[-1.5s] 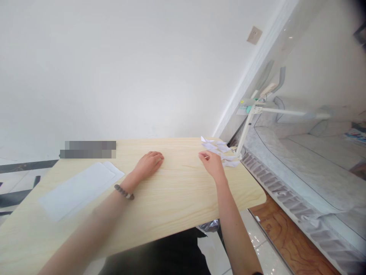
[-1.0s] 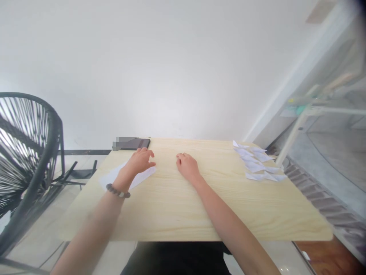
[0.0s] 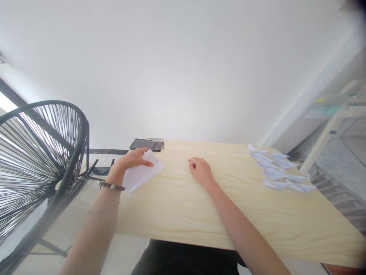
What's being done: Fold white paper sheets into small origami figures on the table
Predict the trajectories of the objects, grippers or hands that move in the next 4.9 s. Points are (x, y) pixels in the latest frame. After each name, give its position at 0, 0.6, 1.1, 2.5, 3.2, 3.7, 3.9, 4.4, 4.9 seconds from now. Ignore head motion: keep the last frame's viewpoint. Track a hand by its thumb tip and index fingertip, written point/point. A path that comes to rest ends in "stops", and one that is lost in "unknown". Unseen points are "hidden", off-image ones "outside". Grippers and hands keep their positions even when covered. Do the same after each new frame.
white paper sheet: (140, 171) (184, 168) (192, 164) (199, 161) stops
left hand: (152, 165)/(151, 158) (191, 151)/(189, 155) (191, 155)/(186, 147) (193, 157)/(195, 156) (192, 157)/(194, 154) stops
right hand: (192, 164)/(189, 162) (201, 156)/(195, 158) (200, 158)/(199, 160) (206, 160)/(203, 157) stops

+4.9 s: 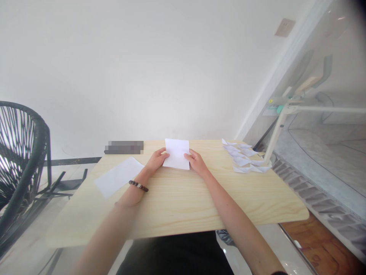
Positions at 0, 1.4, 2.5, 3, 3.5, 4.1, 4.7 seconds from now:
white paper sheet: (177, 154) (178, 160) stops

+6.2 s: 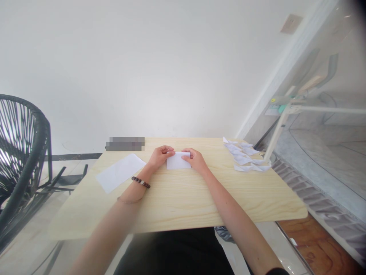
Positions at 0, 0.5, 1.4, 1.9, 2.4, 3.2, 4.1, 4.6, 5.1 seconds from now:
white paper sheet: (178, 160) (178, 161) (177, 169) (178, 171) (178, 170) (176, 169) (174, 163) (178, 166) (179, 165)
left hand: (175, 153)/(174, 151) (175, 153)/(174, 151) (178, 158)/(178, 155) (178, 159)/(178, 156) (178, 160)/(178, 155) (178, 159)/(178, 154) (174, 154)/(174, 150) (178, 156)/(179, 158) (179, 156)/(179, 158)
right hand: (184, 158)/(182, 152) (184, 157)/(182, 153) (182, 159)/(181, 161) (181, 162)/(181, 161) (182, 161)/(180, 161) (182, 160)/(181, 162) (190, 156)/(188, 161) (186, 157)/(186, 161) (186, 156)/(186, 159)

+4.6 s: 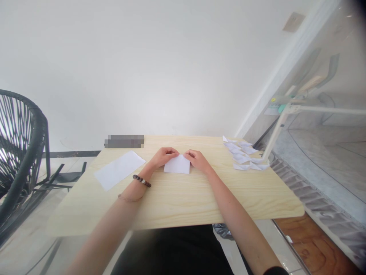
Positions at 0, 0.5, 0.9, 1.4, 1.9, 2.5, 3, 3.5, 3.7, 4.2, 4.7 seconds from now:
white paper sheet: (177, 164) (178, 163) (178, 163) (182, 162) (185, 157) (182, 160) (181, 164) (181, 165) (182, 163) (185, 160) (186, 158)
right hand: (186, 155)/(185, 159) (186, 154)/(186, 157) (185, 154)/(185, 156) (189, 150)/(187, 152) (193, 147)/(191, 149) (190, 150)/(189, 152) (187, 153)/(186, 156) (187, 155)/(185, 157) (189, 152)/(187, 154) (192, 148)/(190, 151) (194, 147)/(191, 150)

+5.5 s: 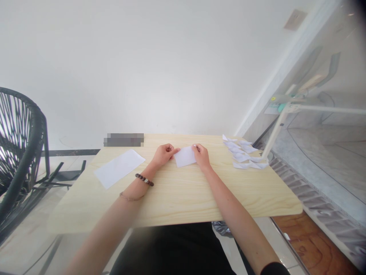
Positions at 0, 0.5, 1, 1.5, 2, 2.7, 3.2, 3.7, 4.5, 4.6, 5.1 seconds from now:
white paper sheet: (185, 157) (181, 160) (181, 161) (180, 163) (180, 163) (180, 163) (178, 157) stops
right hand: (194, 146)/(191, 149) (188, 150)/(186, 152) (190, 149)/(188, 155) (186, 153)/(185, 155) (187, 152)/(186, 157) (186, 152)/(184, 155) (187, 152)/(185, 152) stops

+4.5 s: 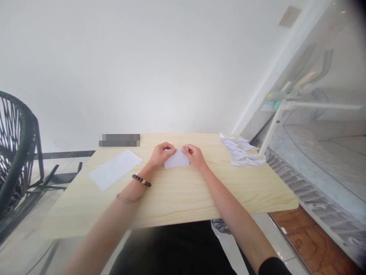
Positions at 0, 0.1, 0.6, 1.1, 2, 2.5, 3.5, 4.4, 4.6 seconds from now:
white paper sheet: (177, 159) (177, 158) (176, 158) (183, 155) (181, 157) (183, 155) (179, 157) (182, 155) (182, 155)
right hand: (184, 150)/(182, 150) (184, 150)/(183, 151) (183, 150)/(183, 151) (190, 146)/(188, 147) (187, 148)/(185, 148) (189, 146)/(187, 147) (185, 149)/(184, 150) (188, 147)/(187, 147) (188, 147)/(187, 147)

